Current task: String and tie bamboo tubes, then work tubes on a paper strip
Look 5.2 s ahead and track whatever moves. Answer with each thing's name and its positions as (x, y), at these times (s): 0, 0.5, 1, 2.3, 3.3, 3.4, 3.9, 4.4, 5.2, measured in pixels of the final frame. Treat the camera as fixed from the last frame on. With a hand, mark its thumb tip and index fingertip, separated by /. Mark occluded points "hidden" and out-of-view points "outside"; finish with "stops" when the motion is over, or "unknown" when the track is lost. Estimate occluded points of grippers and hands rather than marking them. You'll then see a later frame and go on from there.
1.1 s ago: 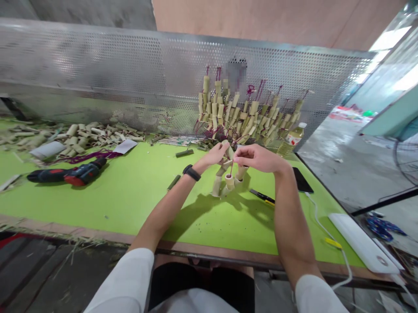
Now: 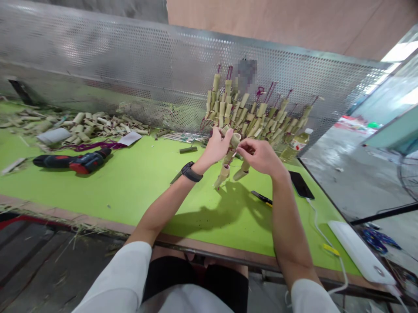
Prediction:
bamboo tube strand with cord and stick toggle: (229, 171) (229, 168) (229, 166) (217, 164) (214, 165) (215, 167) (209, 169) (212, 168) (208, 170)
jointed string of bamboo tubes: (231, 140) (234, 140) (233, 133) (229, 127) (223, 130) (221, 129) (218, 127) (219, 127) (222, 130)
left hand: (233, 129)/(226, 133) (229, 125)/(228, 131) (234, 127)/(232, 128) (235, 125)/(232, 116) (232, 127)/(227, 114) (230, 124)/(227, 114) (228, 114)/(227, 110) (231, 121)/(227, 109) (233, 130)/(230, 116)
right hand: (235, 150)/(237, 154) (242, 144)/(242, 149) (244, 143)/(242, 146) (224, 147)/(224, 153) unknown

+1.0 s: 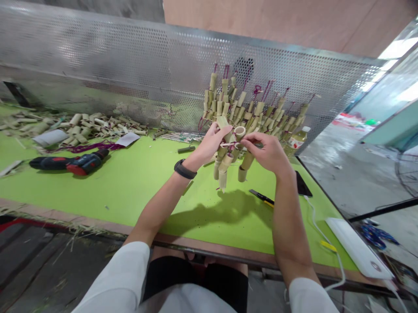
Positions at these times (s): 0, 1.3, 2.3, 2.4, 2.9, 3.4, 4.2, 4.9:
bamboo tube strand with cord and stick toggle: (226, 165) (214, 163) (212, 164) (212, 166) (206, 169) (209, 167) (205, 169) (210, 166)
jointed string of bamboo tubes: (229, 132) (225, 126) (219, 129) (217, 128) (215, 126) (216, 126) (217, 129) (218, 133)
left hand: (231, 126)/(229, 127) (231, 124)/(228, 114) (228, 125)/(224, 113) (226, 123)/(223, 113) (223, 113)/(223, 109) (227, 120)/(223, 107) (229, 129)/(226, 115) (228, 121)/(225, 121)
right hand: (241, 142)/(239, 145) (221, 146)/(221, 152) unknown

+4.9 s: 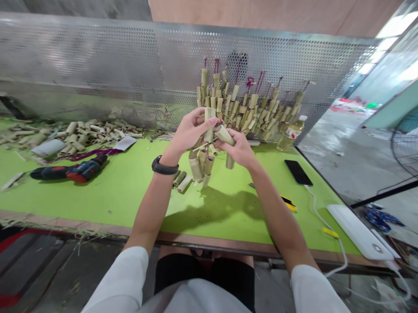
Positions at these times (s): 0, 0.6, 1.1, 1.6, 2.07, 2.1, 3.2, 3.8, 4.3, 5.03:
bamboo tube strand with cord and stick toggle: (206, 163) (207, 169) (213, 164) (211, 161) (214, 172) (212, 172) (214, 169) (214, 165) stops
jointed string of bamboo tubes: (211, 130) (212, 129) (216, 126) (217, 123) (216, 126) (216, 126) (218, 128) (217, 128) (217, 127) (222, 130)
left hand: (219, 117)/(217, 117) (216, 116)/(214, 121) (224, 140)/(224, 119) (227, 138)/(226, 129) (225, 135)/(222, 131) (225, 134)/(222, 131) (229, 131)/(221, 135) (224, 131)/(221, 131) (222, 130)/(218, 131) (228, 133)/(224, 133)
right hand: (213, 144)/(214, 138) (213, 136)/(218, 139) (218, 131)/(223, 133) (222, 134)/(224, 130) (219, 140)/(219, 134) (219, 140)/(219, 134) (218, 145)/(220, 144) (219, 143)/(223, 142) (219, 142)/(223, 143) (217, 147)/(221, 142)

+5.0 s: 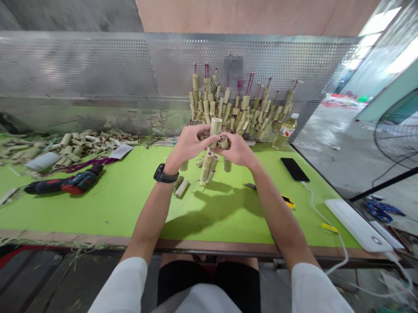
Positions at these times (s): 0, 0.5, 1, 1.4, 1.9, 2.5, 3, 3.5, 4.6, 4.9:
bamboo tube strand with cord and stick toggle: (208, 166) (214, 163) (218, 159) (217, 159) (216, 157) (215, 162) (213, 164) (211, 161) (212, 155) (212, 157)
jointed string of bamboo tubes: (215, 133) (216, 129) (219, 128) (219, 128) (221, 126) (216, 128) (219, 138) (221, 138) (215, 137) (216, 136)
left hand: (220, 136)/(217, 136) (220, 139)/(217, 125) (217, 137)/(214, 132) (217, 131)/(211, 135) (218, 130)/(216, 131) (219, 143)/(223, 132) (218, 137)/(220, 132) (219, 138)/(219, 131) (220, 140)/(210, 140) (220, 139)/(219, 134)
right hand: (211, 150)/(215, 144) (214, 143)/(219, 141) (219, 137)/(222, 131) (221, 137)/(223, 129) (219, 134)/(223, 127) (217, 139)/(221, 131) (217, 140)/(221, 133) (215, 138)/(221, 132) (215, 146)/(215, 138) (215, 145)/(215, 135)

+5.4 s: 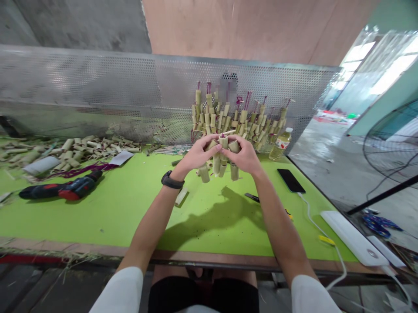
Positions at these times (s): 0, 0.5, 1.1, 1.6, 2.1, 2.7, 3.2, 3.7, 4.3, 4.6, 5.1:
bamboo tube strand with cord and stick toggle: (218, 163) (223, 162) (224, 164) (223, 163) (215, 179) (217, 180) (210, 173) (206, 176) (203, 175) (202, 174) (197, 175)
jointed string of bamboo tubes: (223, 145) (228, 144) (230, 143) (227, 145) (219, 145) (220, 146) (211, 139) (209, 139) (204, 139) (203, 139) (200, 134)
left hand: (224, 146)/(224, 139) (224, 155)/(226, 137) (224, 161)/(228, 139) (220, 153)/(220, 137) (228, 154)/(227, 154) (227, 154)/(221, 161) (217, 142)/(213, 151) (217, 144)/(210, 152) (213, 143)/(200, 152) (211, 142)/(200, 150) (209, 137)/(202, 145)
right hand: (218, 150)/(220, 140) (222, 144)/(226, 137) (227, 140)/(228, 137) (222, 147)/(226, 138) (223, 147)/(223, 143) (225, 157)/(224, 143) (217, 153)/(225, 153) (212, 146)/(215, 150) (202, 163)/(208, 160) (202, 162)/(204, 160) (202, 160)/(203, 157)

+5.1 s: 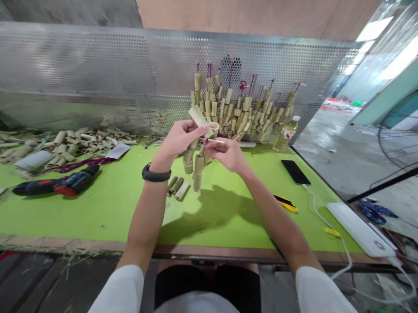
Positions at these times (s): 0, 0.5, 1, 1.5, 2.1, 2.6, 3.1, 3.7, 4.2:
bamboo tube strand with cord and stick toggle: (199, 169) (207, 170) (202, 160) (206, 170) (210, 169) (205, 161) (211, 174) (210, 166) (213, 180)
jointed string of bamboo tubes: (202, 123) (200, 121) (199, 121) (200, 121) (205, 121) (206, 124) (205, 122) (210, 126) (203, 142)
left hand: (212, 126)/(203, 136) (208, 121)/(203, 132) (208, 122)/(201, 131) (209, 121)/(205, 131) (217, 124)/(213, 126) (213, 130)/(209, 130) (215, 124)/(211, 127) (219, 131)/(216, 127) (212, 140)/(201, 149)
right hand: (204, 152)/(205, 150) (201, 147)/(204, 155) (218, 136)/(225, 150) (227, 132)/(233, 144) (212, 140)/(214, 147) (212, 151)/(214, 147) (222, 136)/(221, 140) (211, 143)/(211, 148) (202, 153)/(204, 160)

